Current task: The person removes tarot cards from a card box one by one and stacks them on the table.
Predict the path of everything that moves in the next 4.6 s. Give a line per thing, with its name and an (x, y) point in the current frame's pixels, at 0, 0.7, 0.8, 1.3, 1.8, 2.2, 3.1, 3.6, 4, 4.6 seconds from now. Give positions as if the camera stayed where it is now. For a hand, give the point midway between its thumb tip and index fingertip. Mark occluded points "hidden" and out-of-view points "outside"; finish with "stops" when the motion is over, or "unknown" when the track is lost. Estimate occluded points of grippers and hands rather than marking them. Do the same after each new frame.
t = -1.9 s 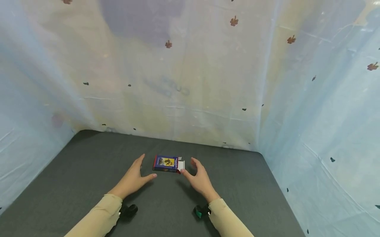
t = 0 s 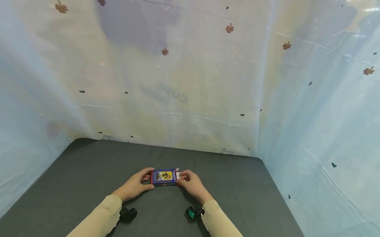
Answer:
right hand: (176, 179) (175, 179) (174, 179) (174, 181) (175, 181) (175, 180) (183, 171) (183, 172) (182, 172) (186, 178)

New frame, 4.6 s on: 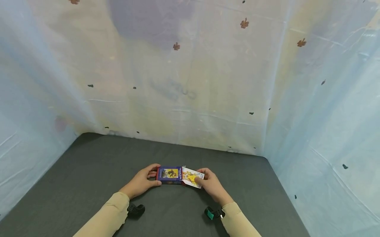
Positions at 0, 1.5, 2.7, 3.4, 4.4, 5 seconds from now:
tarot card with yellow-robed figure: (192, 178) (210, 175) (214, 176) stops
right hand: (193, 176) (211, 175) (213, 177) (212, 177) (213, 178) (205, 173)

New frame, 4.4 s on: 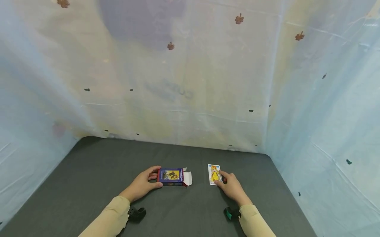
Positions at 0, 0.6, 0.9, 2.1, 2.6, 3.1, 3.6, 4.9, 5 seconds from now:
right hand: (214, 178) (206, 174) (197, 174) (185, 178) (183, 180) (182, 180) (183, 181) (186, 180) (187, 179)

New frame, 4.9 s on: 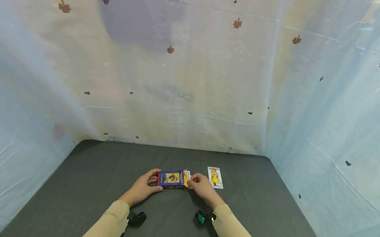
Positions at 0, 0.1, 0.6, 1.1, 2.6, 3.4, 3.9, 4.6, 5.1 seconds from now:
tarot card with red figure on yellow: (187, 178) (188, 178) (189, 177) (190, 178) (191, 179) (191, 180) (192, 181) (196, 180) (216, 173)
right hand: (186, 183) (187, 182) (193, 178) (193, 175) (193, 176) (193, 176) (193, 177) (198, 178) (218, 174)

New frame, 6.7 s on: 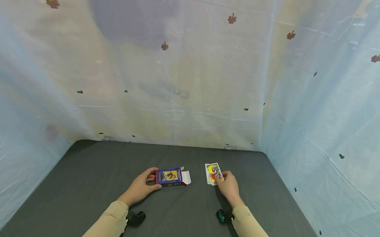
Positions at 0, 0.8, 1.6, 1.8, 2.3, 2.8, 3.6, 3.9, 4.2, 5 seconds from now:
right hand: (218, 178) (218, 178) (214, 181) (213, 180) stops

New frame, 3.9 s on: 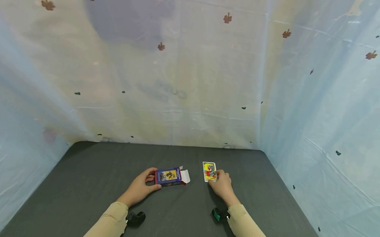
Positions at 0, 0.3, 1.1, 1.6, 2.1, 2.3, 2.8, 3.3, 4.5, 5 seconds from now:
right hand: (210, 178) (210, 176) (211, 176) (204, 173) (186, 175) (182, 175) (184, 174) (179, 176) stops

